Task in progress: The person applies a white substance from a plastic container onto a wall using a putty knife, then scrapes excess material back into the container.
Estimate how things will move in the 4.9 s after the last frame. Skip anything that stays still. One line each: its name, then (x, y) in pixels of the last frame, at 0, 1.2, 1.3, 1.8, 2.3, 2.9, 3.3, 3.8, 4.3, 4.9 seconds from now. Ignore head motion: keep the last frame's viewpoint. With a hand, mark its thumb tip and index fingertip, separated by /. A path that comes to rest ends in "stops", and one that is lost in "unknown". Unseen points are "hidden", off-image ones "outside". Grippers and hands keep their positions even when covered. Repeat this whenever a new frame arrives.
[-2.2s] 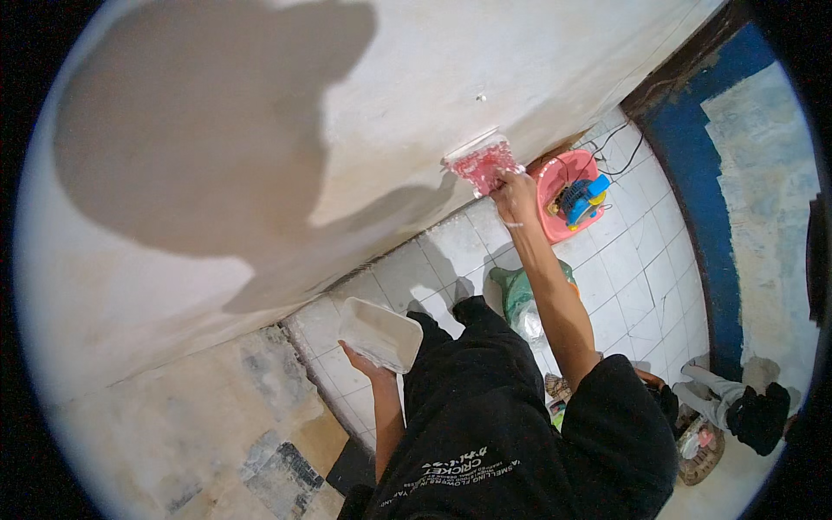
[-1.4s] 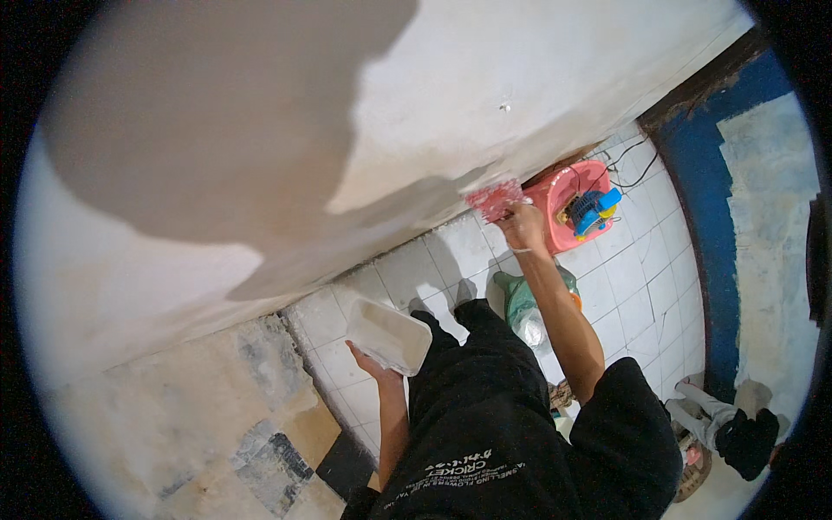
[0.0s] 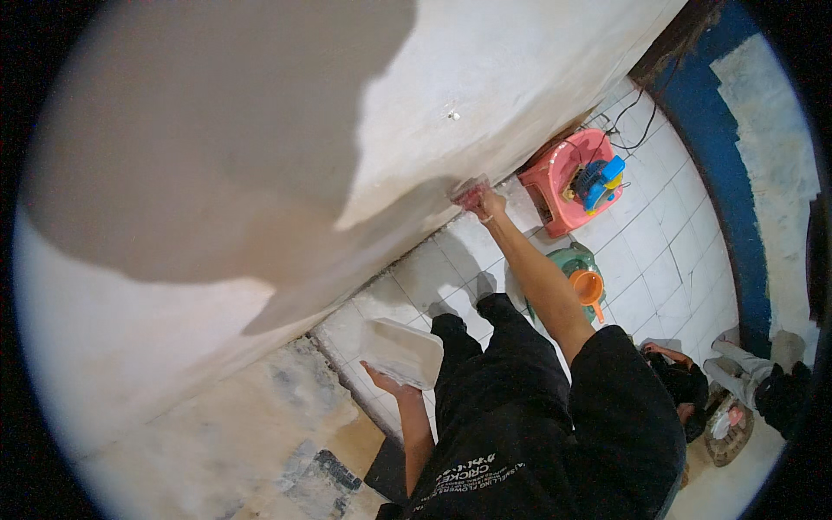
red putty knife: (469, 194) (441, 307) (441, 311) (437, 339) (465, 320) (509, 216) (486, 126) (498, 133) (477, 171) (468, 201)
white plastic container: (402, 354) (420, 304) (428, 307) (437, 332) (462, 325) (455, 266) (441, 277) (420, 304) (403, 327) (385, 339)
left hand: (362, 364)/(373, 341) (367, 316)/(390, 281) (374, 316)/(402, 281) (383, 330)/(412, 304) (404, 318)/(429, 301) (398, 272)/(418, 248) (388, 291)/(409, 262) (373, 317)/(387, 290) (359, 343)/(371, 321) (340, 335)/(355, 319)
right hand: (479, 181)/(472, 184) (457, 301)/(457, 284) (444, 305)/(447, 290) (445, 329)/(446, 316) (476, 305)/(478, 297) (531, 214)/(526, 214) (504, 112)/(498, 118) (510, 118)/(499, 127) (479, 173)/(476, 174) (470, 201)/(468, 193)

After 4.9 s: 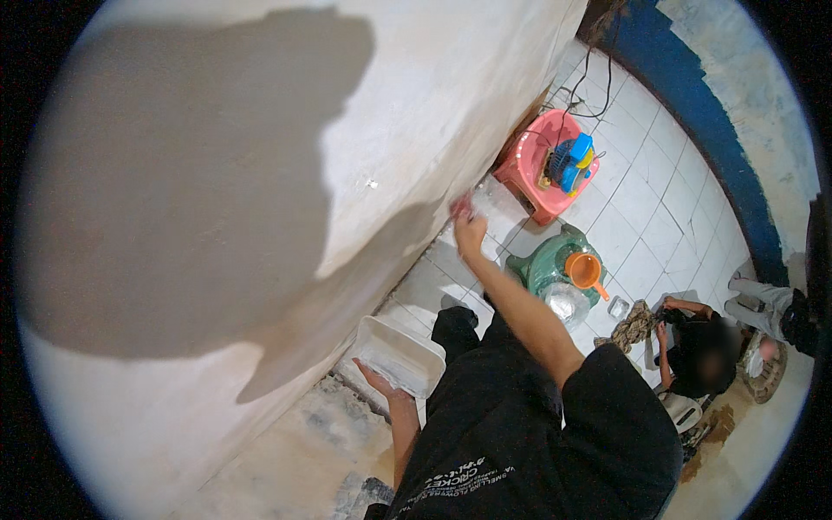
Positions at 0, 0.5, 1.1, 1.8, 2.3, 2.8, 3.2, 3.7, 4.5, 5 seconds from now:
red putty knife: (462, 208) (458, 215) (477, 135) (478, 165) (458, 201) (481, 122) (424, 172) (454, 157) (454, 169) (513, 98)
white plastic container: (398, 357) (404, 353) (406, 330) (403, 342) (401, 349) (408, 343) (402, 348) (405, 352) (411, 358) (413, 342)
left hand: (354, 361)/(367, 342) (357, 354)/(374, 333) (358, 333)/(373, 310) unknown
right hand: (463, 209)/(460, 199) (465, 207)/(458, 217) (499, 131)/(494, 131) (483, 178)/(479, 166) (463, 201)/(459, 206) (501, 120)/(492, 116) (428, 199)/(424, 178) (459, 143)/(454, 148) (458, 164)/(455, 164) (515, 114)/(511, 104)

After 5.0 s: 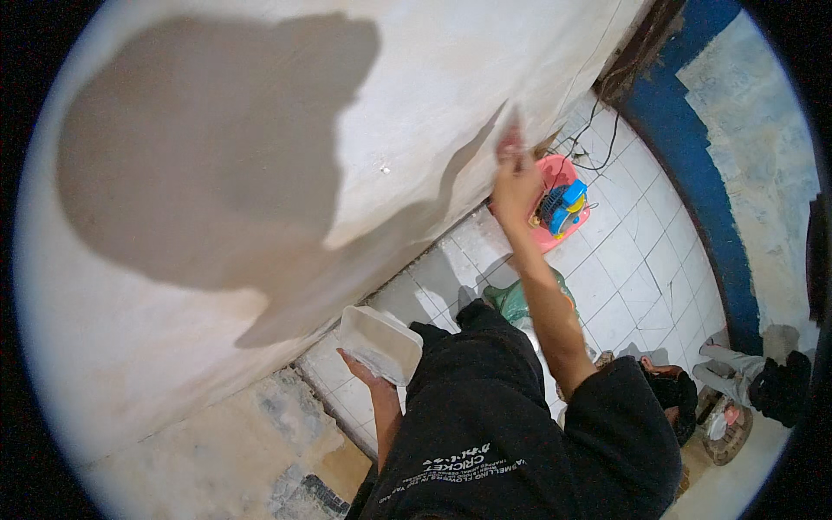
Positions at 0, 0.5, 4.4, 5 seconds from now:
red putty knife: (511, 136) (518, 142) (426, 205) (400, 221)
white plastic container: (381, 344) (374, 350) (385, 362) (387, 363)
left hand: (338, 351)/(354, 328) (336, 357)/(350, 337) (346, 367)/(359, 348) unknown
right hand: (510, 151)/(508, 142) (504, 160)/(509, 143) (441, 212)/(438, 208) (420, 225)/(412, 222)

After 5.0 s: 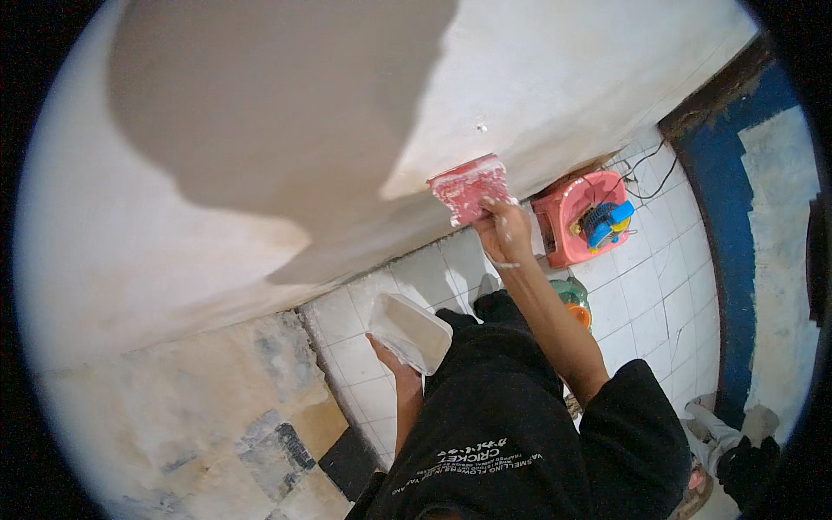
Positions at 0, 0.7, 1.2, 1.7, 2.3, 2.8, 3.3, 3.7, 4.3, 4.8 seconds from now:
red putty knife: (471, 187) (479, 212) (425, 338) (408, 364) (407, 372) (394, 369) (395, 364) (400, 367) (400, 376) (408, 369)
white plastic container: (409, 330) (412, 331) (430, 335) (419, 348) (421, 355) (417, 353) (417, 351) (421, 355) (421, 360) (421, 361)
right hand: (490, 197)/(482, 192) (506, 225)/(501, 221) (432, 333)/(440, 324) (412, 358)/(415, 344) (411, 368)/(415, 356) (403, 373)/(406, 359) (404, 372)/(405, 352) (405, 365)/(405, 349) (401, 370)/(404, 357) (408, 367)/(412, 353)

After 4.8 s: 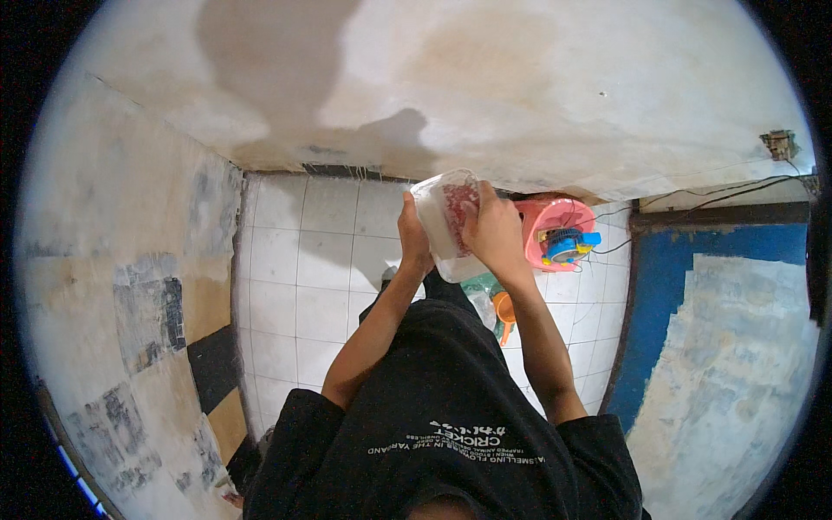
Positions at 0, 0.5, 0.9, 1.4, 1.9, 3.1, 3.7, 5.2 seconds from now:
red putty knife: (459, 212) (452, 225) (481, 217) (518, 183) (524, 111) (534, 120) (540, 132) (526, 135)
white plastic container: (451, 225) (452, 228) (462, 221) (460, 190) (404, 210) (371, 199) hidden (312, 181)
left hand: (404, 194)/(438, 191) (408, 196)/(436, 196) (414, 190)/(437, 190) (415, 165)/(440, 163) (361, 195)/(382, 184) (329, 193)/(347, 177) unknown
right hand: (465, 208)/(474, 197) (462, 216)/(467, 201) (496, 209)/(497, 202) (534, 189)/(522, 182) (545, 113)/(536, 110) (539, 129)/(527, 124) (551, 133)/(541, 128) (516, 139)/(518, 137)

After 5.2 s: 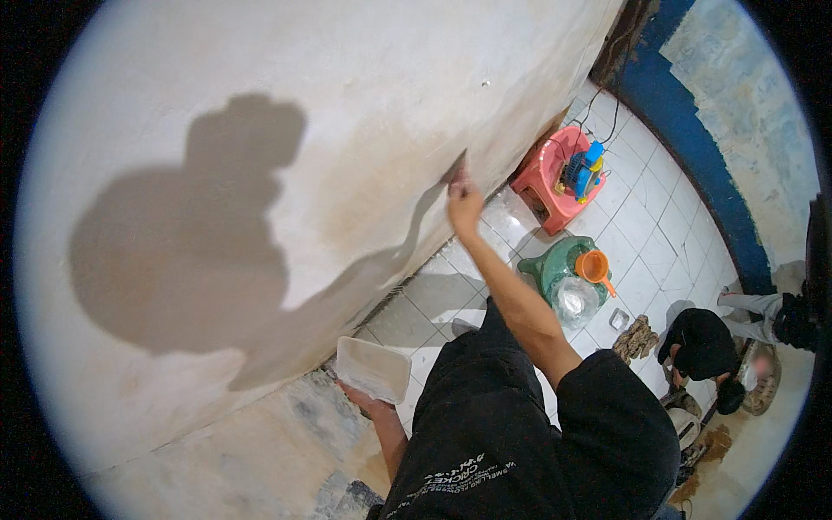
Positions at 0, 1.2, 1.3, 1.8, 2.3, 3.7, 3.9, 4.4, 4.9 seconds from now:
red putty knife: (459, 172) (442, 165) (441, 151) (425, 184) (483, 178) (506, 178) (537, 78) (400, 168) (350, 155)
white plastic container: (373, 369) (384, 386) (383, 386) (379, 383) (392, 365) (400, 359) (393, 362) (395, 350) (405, 340)
left hand: (337, 382)/(347, 359) (350, 398)/(359, 376) (352, 401)/(360, 379) (348, 395)/(357, 374) (353, 389)/(363, 366) (370, 381)/(375, 357) (367, 383)/(371, 359) (361, 366)/(363, 342) (369, 356)/(374, 330)
right hand: (457, 186)/(455, 179) (453, 148)/(446, 154) (461, 140)/(454, 144) (428, 192)/(426, 197) (473, 172)/(467, 177) (520, 179)/(513, 173) (540, 107)/(538, 86) (444, 189)/(437, 138) (385, 190)/(375, 144)

